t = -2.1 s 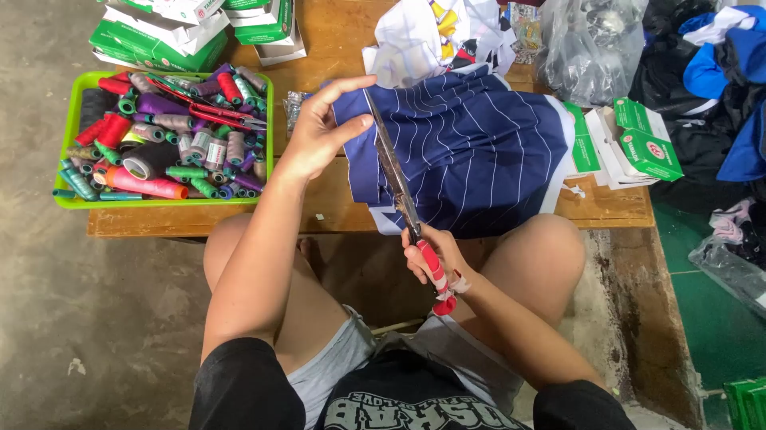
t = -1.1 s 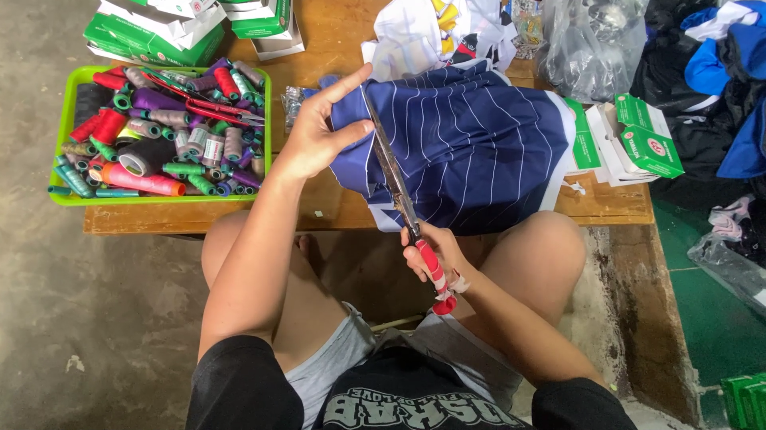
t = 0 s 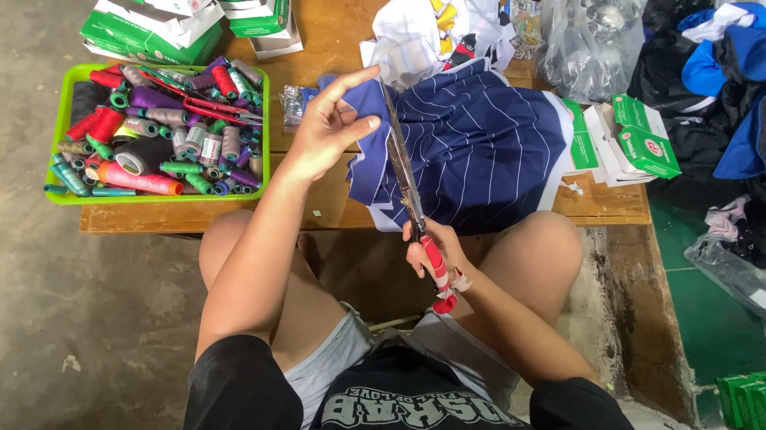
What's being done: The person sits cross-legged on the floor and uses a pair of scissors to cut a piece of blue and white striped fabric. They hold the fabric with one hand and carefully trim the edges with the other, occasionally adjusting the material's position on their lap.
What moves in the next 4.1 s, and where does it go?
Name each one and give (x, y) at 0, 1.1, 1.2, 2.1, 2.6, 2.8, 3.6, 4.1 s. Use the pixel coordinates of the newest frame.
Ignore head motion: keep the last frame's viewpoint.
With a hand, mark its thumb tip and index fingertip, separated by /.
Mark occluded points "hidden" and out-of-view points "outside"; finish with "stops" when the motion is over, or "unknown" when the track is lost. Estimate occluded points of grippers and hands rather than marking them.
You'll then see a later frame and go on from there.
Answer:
left hand: (379, 120)/(378, 71) (388, 141)/(378, 68) (386, 142)/(378, 66) (389, 148)/(376, 67) (387, 147)/(374, 65) (386, 145)/(375, 64) (382, 127)/(370, 54) (387, 142)/(371, 62)

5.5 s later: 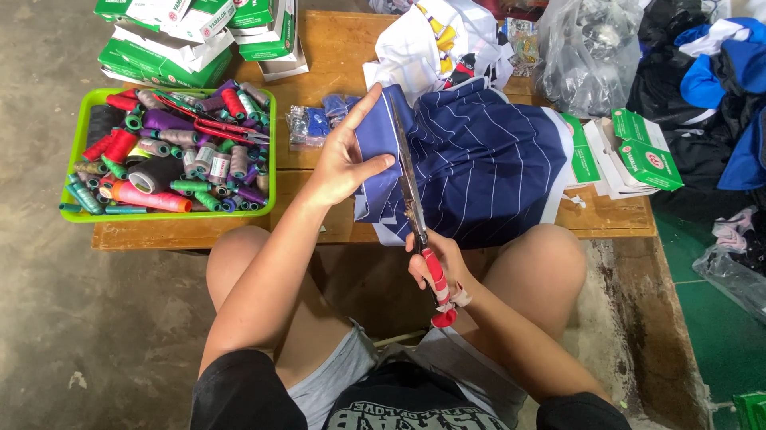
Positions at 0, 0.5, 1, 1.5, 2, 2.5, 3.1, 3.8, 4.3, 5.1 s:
left hand: (391, 163)/(374, 84) (393, 169)/(377, 85) (398, 173)/(382, 84) (390, 177)/(375, 87) (395, 177)/(378, 84) (392, 175)/(376, 82) (395, 180)/(381, 85) (390, 153)/(378, 88) (385, 147)/(374, 84) (384, 143)/(372, 94)

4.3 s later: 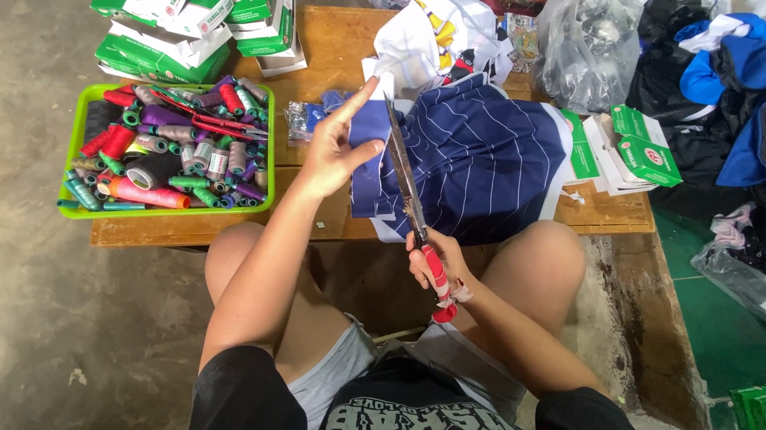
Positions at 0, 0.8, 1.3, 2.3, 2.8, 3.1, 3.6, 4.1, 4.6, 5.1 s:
large scissors with red-wrapped handle: (414, 210) (417, 213) (422, 210) (424, 208) (425, 209) (423, 208) (425, 208) (430, 207) (460, 168) (447, 154)
left hand: (384, 143)/(373, 80) (383, 139)/(371, 89) (396, 139)/(375, 90) (390, 138)/(397, 115) (391, 138)/(400, 115) (389, 136)/(403, 115) (395, 144)/(408, 125) (407, 152)/(419, 136) (369, 124)/(366, 131) (379, 139)/(395, 124)
right hand: (410, 252)/(406, 252) (412, 263)/(407, 250) (411, 255)/(408, 250) (416, 255)/(409, 248) (412, 257)/(410, 248) (410, 254)/(411, 248) (411, 254)/(411, 248) (411, 248)/(414, 243) (449, 194)/(458, 192) (444, 182)/(459, 174)

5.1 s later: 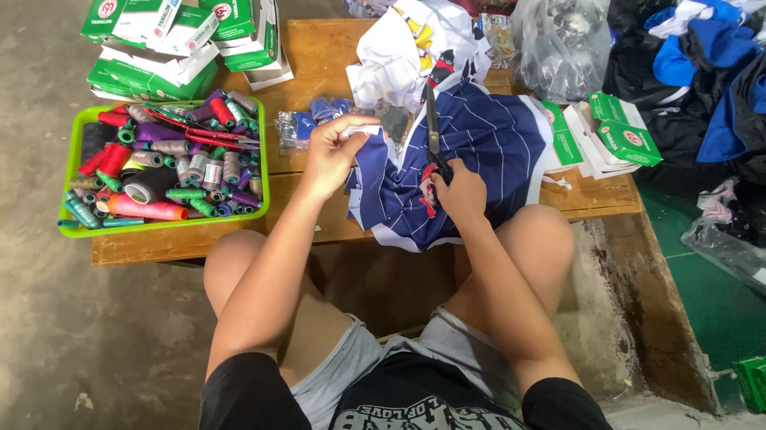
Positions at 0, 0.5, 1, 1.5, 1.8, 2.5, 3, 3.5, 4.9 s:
blue fabric strip with white ends: (370, 170) (381, 183) (406, 201) (390, 114) (348, 166) outside (276, 79) (314, 141) (400, 167)
left hand: (367, 135)/(380, 119) (385, 129)/(390, 118) (371, 126)/(411, 135) (366, 167)/(381, 162) (356, 148)/(361, 130) (312, 188)/(307, 157) (278, 120)/(221, 77) (301, 146)/(309, 138) (391, 160)/(395, 143)
right hand: (434, 176)/(448, 168) (373, 228)/(372, 232) (406, 228)/(391, 214) (367, 102)/(382, 129) (350, 200)/(351, 149) outside (294, 74)/(280, 74) (314, 135)/(303, 128) (405, 174)/(397, 158)

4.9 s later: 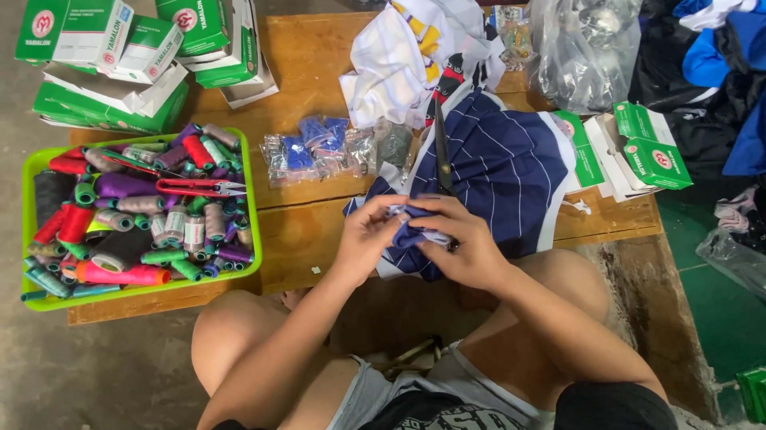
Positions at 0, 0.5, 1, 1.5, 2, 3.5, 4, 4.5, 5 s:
large scissors with red-wrapped handle: (444, 167) (444, 167) (444, 167) (444, 167) (447, 177) (510, 181) (476, 178) (490, 222) (490, 222)
blue and white striped fabric: (488, 177) (488, 177) (488, 177) (488, 177) (481, 189) (379, 364) (447, 392) (413, 382) (407, 349)
blue fabric strip with white ends: (413, 229) (407, 247) hidden hidden hidden hidden hidden hidden hidden
left hand: (401, 216)/(405, 197) (394, 221)/(397, 199) (379, 197)/(383, 192) (407, 221)/(409, 210) (423, 230)/(418, 204) (363, 382)/(364, 304) (465, 406)/(492, 352) (402, 387)/(412, 351) (324, 349)/(331, 335)
right hand: (419, 240)/(410, 224) (407, 254)/(403, 244) (457, 64)/(454, 32) (497, 208)/(514, 176) (428, 220)/(458, 179) (497, 193)/(508, 189) (471, 206)/(500, 192) (441, 408)/(458, 402) (477, 366)/(494, 370)

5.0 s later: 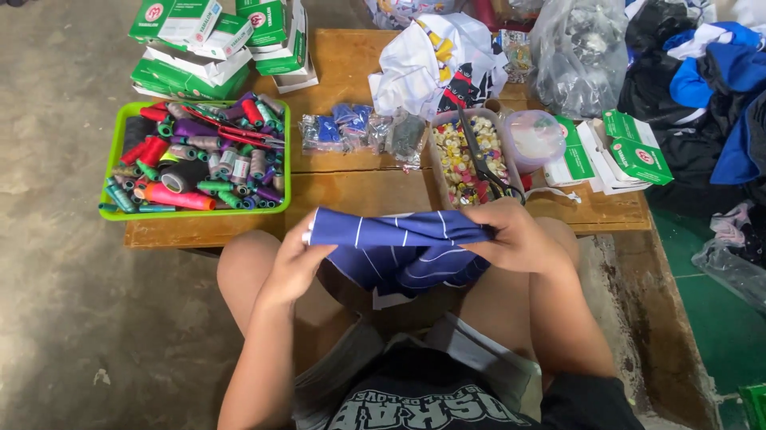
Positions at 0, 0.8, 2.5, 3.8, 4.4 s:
large scissors with red-wrapped handle: (481, 165) (481, 165) (481, 165) (486, 174) (540, 202)
blue and white striped fabric: (401, 248) (435, 248) (383, 179) (382, 186) (386, 179)
left hand: (334, 238)/(342, 225) (426, 257)/(413, 261) (400, 286)/(408, 287) (401, 291)/(402, 287) (397, 259)/(395, 263)
right hand: (453, 239)/(466, 244) (455, 240)/(464, 256) (337, 53)/(337, 16) (481, 182)/(492, 182) (544, 231)/(522, 209)

